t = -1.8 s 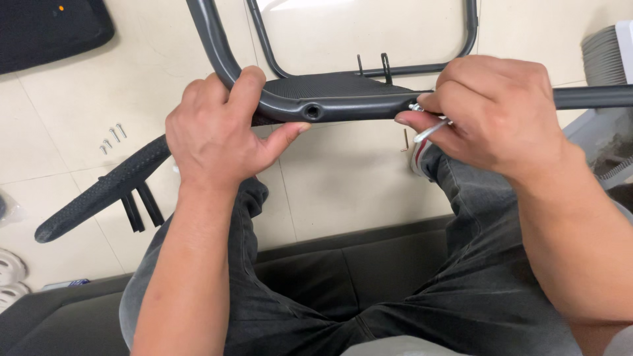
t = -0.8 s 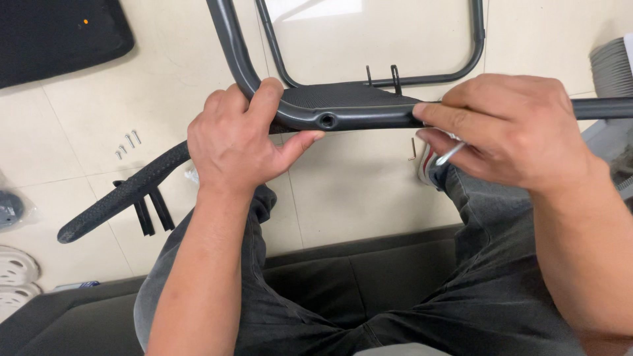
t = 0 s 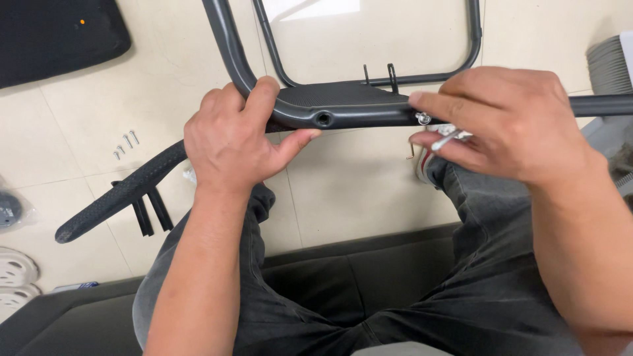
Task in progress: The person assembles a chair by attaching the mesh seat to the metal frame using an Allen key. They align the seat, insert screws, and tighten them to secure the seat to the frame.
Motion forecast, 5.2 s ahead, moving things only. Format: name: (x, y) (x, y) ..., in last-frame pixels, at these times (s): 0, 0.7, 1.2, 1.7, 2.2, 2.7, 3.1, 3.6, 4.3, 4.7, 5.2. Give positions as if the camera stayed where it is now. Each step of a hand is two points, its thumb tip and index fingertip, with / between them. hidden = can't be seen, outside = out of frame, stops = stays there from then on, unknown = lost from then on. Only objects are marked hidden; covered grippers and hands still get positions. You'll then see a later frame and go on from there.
silver bolt: (445, 139) (449, 141) (443, 152) (433, 151) (436, 147) (434, 141) (437, 144) (432, 140) (434, 153) (442, 151) (432, 148)
right hand: (414, 136)/(431, 109) (417, 133)/(437, 109) (419, 132)/(429, 115) (411, 128)/(440, 123) (413, 125)/(434, 115) (407, 131)/(443, 117) (407, 132)/(433, 116) (405, 132)/(441, 118) (414, 131)/(428, 122) stops

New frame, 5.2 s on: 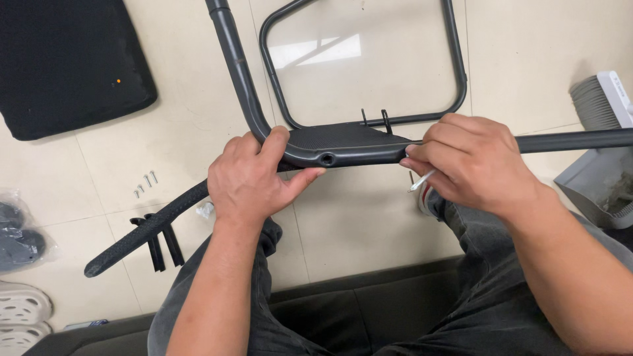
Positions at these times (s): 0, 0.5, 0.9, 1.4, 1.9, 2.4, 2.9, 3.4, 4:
silver bolt: (422, 180) (423, 180) (424, 180) (426, 177) (427, 180) (431, 179) (434, 176) (437, 177) (442, 183)
right hand: (403, 164)/(416, 157) (400, 163)/(418, 157) (400, 162)/(423, 158) (397, 165)/(424, 158) (398, 163)/(420, 155) (395, 166)/(420, 155) (402, 167)/(431, 156) (406, 168)/(428, 153) (408, 161)/(416, 151)

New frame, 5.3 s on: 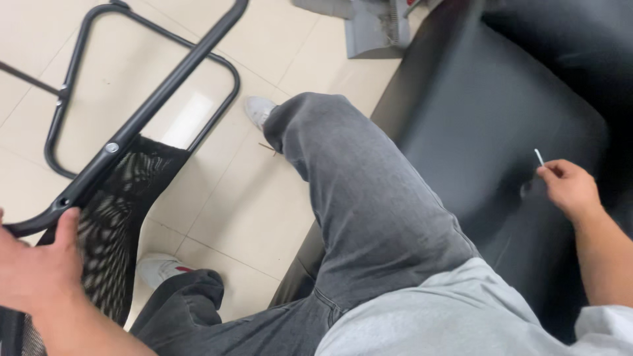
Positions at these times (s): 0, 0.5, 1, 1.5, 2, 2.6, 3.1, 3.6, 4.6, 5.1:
black tubular metal chair frame: hidden (46, 167) (140, 171) (85, 205) (85, 205) (120, 187) (120, 188) (114, 192) stops
black mesh seat panel: hidden (93, 218) (113, 288) (113, 245) (113, 245) (100, 262) (100, 265) stops
silver bolt: (539, 158) (536, 156) (386, 171) (99, 201) (103, 184) (117, 166) (108, 181) (108, 184) (110, 189) (113, 185)
right hand: (533, 166)/(538, 164) (528, 156)/(537, 167) (297, 89)/(304, 84) (109, 207)/(86, 199) (105, 180)/(87, 173) (122, 160)/(109, 154) (116, 172)/(98, 171) (117, 188)/(97, 189) (119, 191)/(103, 184) (125, 187)/(108, 181)

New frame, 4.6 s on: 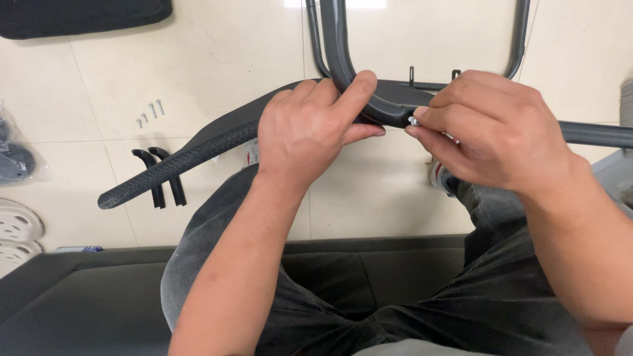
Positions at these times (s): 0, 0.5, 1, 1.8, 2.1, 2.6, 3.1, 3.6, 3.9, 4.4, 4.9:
black tubular metal chair frame: (391, 114) (391, 112) (391, 113) (389, 112) (386, 112) (394, 111) (395, 111) (395, 113) (396, 112) (396, 112) (432, 119)
black mesh seat panel: (247, 124) (247, 122) (248, 122) (246, 122) (243, 122) (242, 125) (242, 125) (243, 126) (243, 126) (243, 125) (275, 96)
silver bolt: (412, 121) (415, 117) (415, 116) hidden hidden hidden hidden hidden (415, 115) (418, 115) (464, 101)
left hand: (379, 135)/(365, 76) (380, 133)/(366, 74) (380, 134)/(368, 75) (380, 136)/(362, 63) (380, 136)/(328, 53) (374, 138)/(329, 45) (378, 137)/(332, 43) (378, 139)/(333, 44) (378, 139)/(333, 44) (375, 137)/(332, 46) (375, 136)/(336, 50)
right hand: (410, 127)/(425, 118) (415, 127)/(428, 117) (413, 137)/(414, 105) (408, 131)/(409, 112) (412, 128)/(410, 113) (418, 119)/(422, 114) (417, 120)/(425, 120) (412, 124)/(421, 122) (407, 122)/(433, 123) (422, 116)/(438, 113) (474, 99)/(492, 83)

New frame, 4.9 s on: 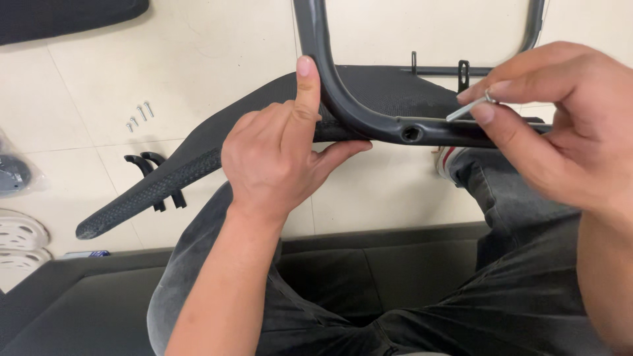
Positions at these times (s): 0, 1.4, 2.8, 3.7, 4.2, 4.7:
black tubular metal chair frame: (427, 133) (387, 131) (379, 130) (379, 128) (380, 130) (413, 137)
black mesh seat panel: (247, 105) (246, 105) (209, 142) (208, 142) (210, 145) (332, 103)
silver bolt: (468, 108) (424, 139) (393, 152) stops
left hand: (365, 146)/(303, 55) (363, 139)/(343, 76) (361, 145)/(340, 74) (359, 144)/(339, 73) (361, 146)/(341, 78) (348, 146)/(326, 75)
right hand: (481, 103)/(504, 86) (433, 134)/(449, 132) (403, 150)/(395, 129) (380, 161)/(424, 134) (385, 168)/(436, 140) (430, 190)/(438, 186)

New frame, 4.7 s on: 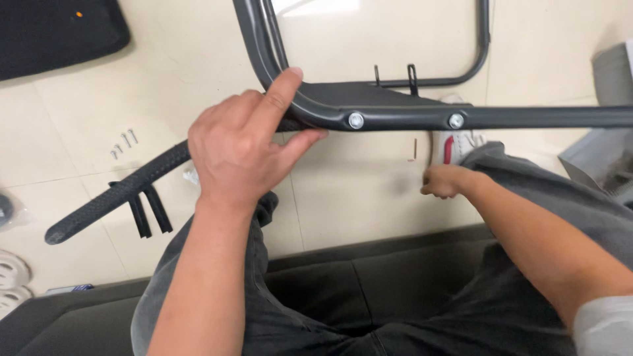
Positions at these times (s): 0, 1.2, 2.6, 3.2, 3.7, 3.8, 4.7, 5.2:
black tubular metal chair frame: (380, 119) (387, 111) (351, 110) stops
black mesh seat panel: (307, 93) (195, 144) (202, 140) stops
copper-coloured Allen key: (414, 150) (353, 201) (382, 112) (382, 110) (375, 160) (357, 161) (391, 112) (376, 156)
left hand: (326, 133)/(298, 67) (329, 130)/(303, 61) stops
right hand: (418, 189)/(426, 186) (365, 213)/(356, 203) (389, 123)/(383, 109) (389, 125)/(380, 102) (379, 155)/(364, 125) (371, 156)/(361, 129) (396, 126)/(394, 110) (379, 174)/(363, 140)

